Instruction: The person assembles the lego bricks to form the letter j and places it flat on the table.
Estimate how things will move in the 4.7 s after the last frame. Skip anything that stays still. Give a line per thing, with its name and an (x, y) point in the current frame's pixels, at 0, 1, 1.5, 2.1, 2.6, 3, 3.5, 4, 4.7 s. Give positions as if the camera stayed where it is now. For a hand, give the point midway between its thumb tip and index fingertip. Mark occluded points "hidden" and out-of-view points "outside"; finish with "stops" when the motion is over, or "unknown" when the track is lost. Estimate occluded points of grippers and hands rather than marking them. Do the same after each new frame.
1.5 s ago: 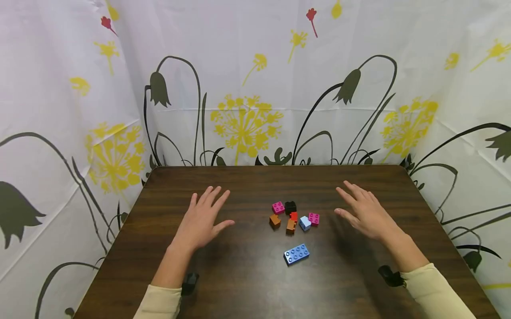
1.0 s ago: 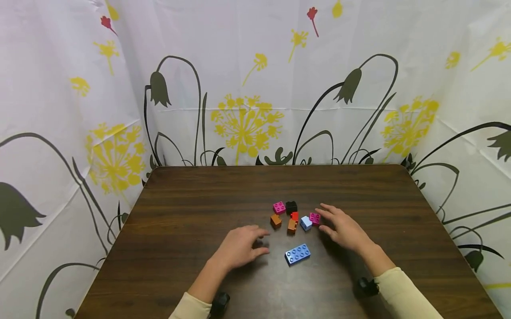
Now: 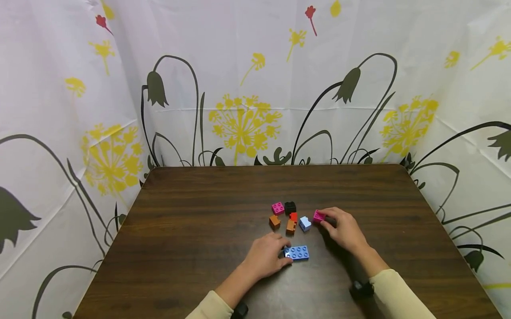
pink square lego brick: (319, 216) (309, 248) stops
orange square lego brick: (274, 222) (274, 222) (274, 222) (274, 222) (274, 221) (268, 223) (282, 241) (284, 251) (286, 252)
left hand: (282, 253) (282, 252) (282, 252) (269, 215) (268, 219) (264, 221) (273, 243) (278, 249) (279, 251)
right hand: (309, 216) (299, 251) stops

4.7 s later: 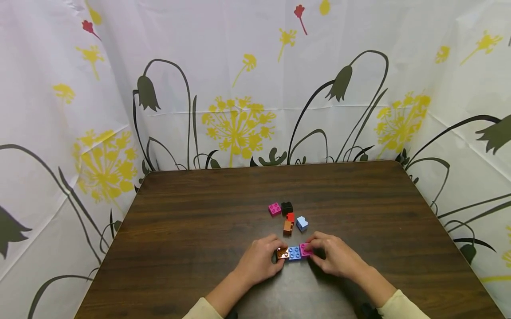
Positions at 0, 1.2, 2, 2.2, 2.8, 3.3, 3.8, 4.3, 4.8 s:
light blue square lego brick: (302, 224) (302, 224) (307, 221) (310, 219) (310, 236) (309, 245) stops
right hand: (297, 254) (297, 218) (296, 219) (298, 217) (298, 234) (295, 244) stops

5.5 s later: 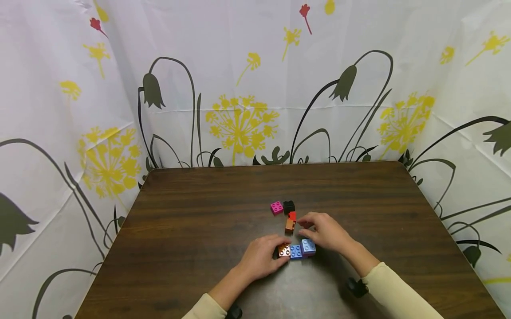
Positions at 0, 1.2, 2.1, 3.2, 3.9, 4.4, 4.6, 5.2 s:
orange square lego brick: (290, 226) (298, 218) (311, 237) (309, 242) stops
right hand: (288, 227) (287, 219) (298, 236) (295, 242) (295, 243) (296, 239) (300, 227) (285, 206)

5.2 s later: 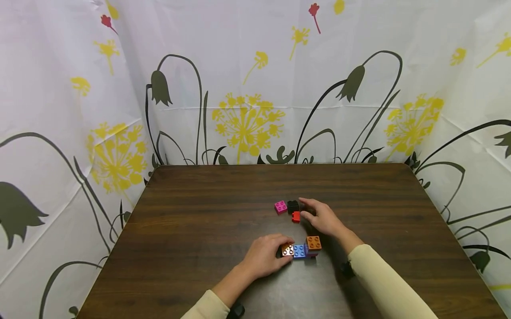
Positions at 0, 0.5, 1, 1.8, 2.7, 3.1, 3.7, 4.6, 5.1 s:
black square lego brick: (293, 206) (294, 207) (300, 207) (310, 213) (316, 238) stops
right hand: (289, 205) (283, 206) (286, 204) (298, 214) (304, 237) (302, 239) (302, 240) (303, 242) (300, 236)

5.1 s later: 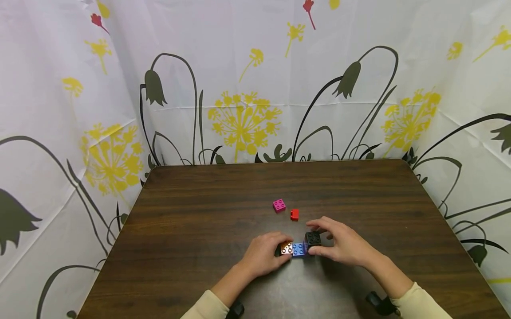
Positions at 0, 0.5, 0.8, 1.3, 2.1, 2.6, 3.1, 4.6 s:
pink square lego brick: (279, 205) (279, 205) (279, 205) (284, 209) (288, 210) (301, 203) (312, 218) (314, 236)
right hand: (297, 235) (292, 210) (278, 206) (276, 211) (278, 210) (290, 204) (301, 219) (301, 237)

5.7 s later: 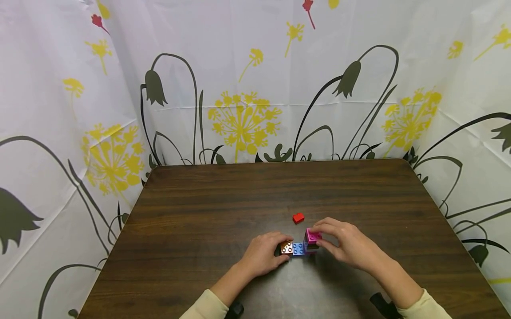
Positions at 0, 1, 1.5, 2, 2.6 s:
long blue lego brick: (298, 249) (297, 267) stops
orange square lego brick: (287, 248) (284, 257) stops
black square lego brick: (311, 244) (307, 235) (303, 236) stops
pink square lego brick: (314, 236) (306, 227) (302, 229) stops
left hand: (282, 246) (277, 257) stops
right hand: (301, 237) (297, 223) (292, 225) stops

